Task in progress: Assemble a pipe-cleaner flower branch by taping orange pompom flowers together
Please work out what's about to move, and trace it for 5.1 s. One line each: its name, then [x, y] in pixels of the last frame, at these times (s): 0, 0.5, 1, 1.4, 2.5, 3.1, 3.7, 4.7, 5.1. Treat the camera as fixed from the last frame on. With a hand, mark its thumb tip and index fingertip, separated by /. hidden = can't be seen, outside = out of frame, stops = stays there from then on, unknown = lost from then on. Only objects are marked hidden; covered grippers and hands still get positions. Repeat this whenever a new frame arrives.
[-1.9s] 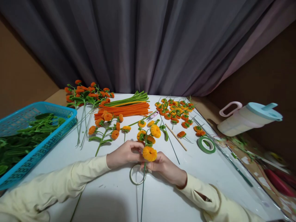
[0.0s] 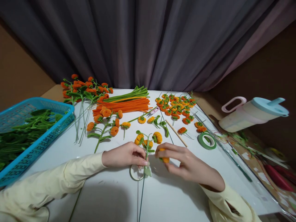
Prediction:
thin, nearly empty green tape roll: [137, 171] [138, 171] [137, 171] [138, 171] [137, 173] [141, 179] [143, 177] [146, 180] [147, 181]
left hand: [151, 164]/[144, 168] [151, 155]/[147, 167] [150, 158]/[146, 166] [149, 161]/[145, 167] [150, 163]/[143, 169] [150, 163]/[142, 167] [151, 163]/[144, 164] [150, 164]/[145, 165] [150, 165]/[145, 165]
right hand: [166, 162]/[155, 157] [164, 161]/[160, 151] [158, 161]/[155, 149] [158, 157]/[154, 146] [143, 170]/[145, 172] [144, 169]/[144, 180] [145, 170]/[145, 179] [147, 169]/[148, 181] [158, 162]/[159, 152]

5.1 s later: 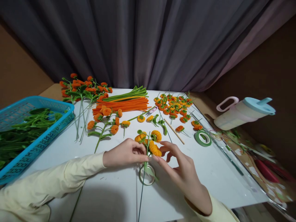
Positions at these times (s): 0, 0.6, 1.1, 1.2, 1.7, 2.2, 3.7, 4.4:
yellow-orange pompom flower branch: [148, 151] [148, 150] [147, 151] [147, 151] [147, 150] [148, 152] [149, 146] [151, 144]
thin, nearly empty green tape roll: [147, 175] [147, 174] [147, 174] [148, 174] [145, 171] [146, 171] [140, 169] [140, 168]
left hand: [150, 160]/[145, 160] [150, 160]/[145, 161] [150, 160]/[146, 161] [150, 160]/[146, 162] [149, 160]/[143, 162] [150, 162]/[147, 165] [143, 155]/[145, 153] [144, 154]/[144, 153]
right hand: [157, 157]/[159, 147] [155, 161]/[158, 155] [145, 169]/[144, 171] [146, 169]/[144, 172] [150, 169]/[148, 176] [146, 167]/[148, 177] [147, 159]/[150, 175] [150, 155]/[153, 173]

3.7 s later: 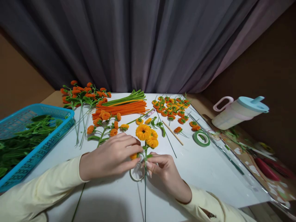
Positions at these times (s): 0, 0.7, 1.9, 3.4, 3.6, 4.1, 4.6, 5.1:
yellow-orange pompom flower branch: [146, 148] [148, 146] [145, 147] [144, 153] [145, 154] [143, 157] [150, 152] [145, 151]
thin, nearly empty green tape roll: [137, 171] [137, 170] [140, 170] [139, 170] [139, 170] [137, 171] [150, 176] [147, 170]
left hand: [139, 157]/[142, 155] [141, 156]/[141, 155] [142, 154]/[140, 155] [148, 158]/[144, 161] [148, 161]/[147, 164] [148, 167]/[144, 168] [149, 157]/[149, 157] [149, 158]/[144, 165]
right hand: [144, 161]/[148, 177] [147, 156]/[150, 174] [146, 158]/[149, 172] [144, 165]/[150, 179] [144, 169]/[145, 179] [145, 176]/[145, 185] [151, 165]/[153, 184] [148, 165]/[148, 178]

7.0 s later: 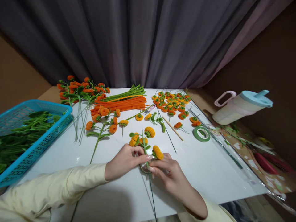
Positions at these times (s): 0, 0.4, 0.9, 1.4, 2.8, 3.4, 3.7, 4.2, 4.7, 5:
yellow-orange pompom flower branch: [145, 150] [145, 152] [147, 150] [154, 142] [142, 138] [141, 138] [142, 137] [146, 135] [144, 136] [143, 136]
thin, nearly empty green tape roll: [147, 165] [146, 165] [138, 169] [149, 163] [149, 163] [148, 160] stops
left hand: [151, 156]/[146, 164] [152, 160]/[146, 167] [152, 160]/[154, 163] [143, 139]/[150, 140] [139, 120]/[141, 126] [136, 122]/[139, 123] [131, 114]/[141, 126] [143, 143]/[145, 137] [143, 142]/[144, 141] [143, 130]/[144, 136]
right hand: [149, 166]/[148, 173] [147, 166]/[150, 179] [148, 171]/[151, 181] [155, 155]/[154, 168] [145, 151]/[151, 164] [142, 148]/[140, 156] [144, 147]/[142, 153] [146, 143]/[147, 153] [144, 145]/[147, 156] [144, 145]/[146, 157]

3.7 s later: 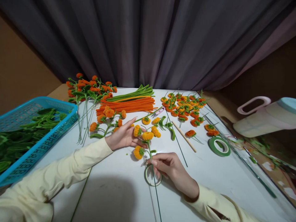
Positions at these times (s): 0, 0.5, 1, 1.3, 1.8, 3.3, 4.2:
yellow-orange pompom flower branch: [148, 146] [153, 144] [151, 146] [150, 146] [149, 147] [146, 150] [143, 152]
left hand: [138, 119]/[148, 133] [150, 154]/[152, 147] [149, 152]/[150, 151] [150, 139]/[150, 146] [150, 134]/[151, 144] [147, 125]/[144, 133] [142, 133]/[146, 134]
right hand: [151, 160]/[147, 166] [152, 155]/[154, 166] [151, 157]/[153, 170] [150, 158]/[152, 171] [149, 160]/[153, 175] [149, 165]/[150, 178] [149, 170]/[145, 176]

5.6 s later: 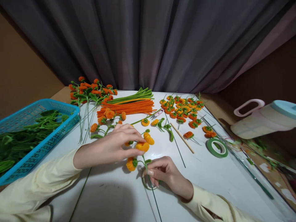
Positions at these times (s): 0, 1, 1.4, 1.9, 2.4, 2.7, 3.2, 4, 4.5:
yellow-orange pompom flower branch: [142, 154] [146, 150] [146, 150] [146, 149] [149, 145] stops
left hand: [145, 153]/[147, 145] [142, 160]/[144, 159] [143, 162]/[142, 165] [143, 160]/[145, 160] [146, 173]/[123, 172] [134, 136]/[138, 145] [135, 135]/[142, 141] [136, 138]/[141, 144] [136, 139]/[141, 144]
right hand: [147, 171]/[144, 178] [149, 167]/[145, 170] [149, 168]/[146, 171] [149, 165]/[146, 170] [150, 161]/[146, 165] [149, 159]/[145, 164] [148, 157]/[145, 163] stops

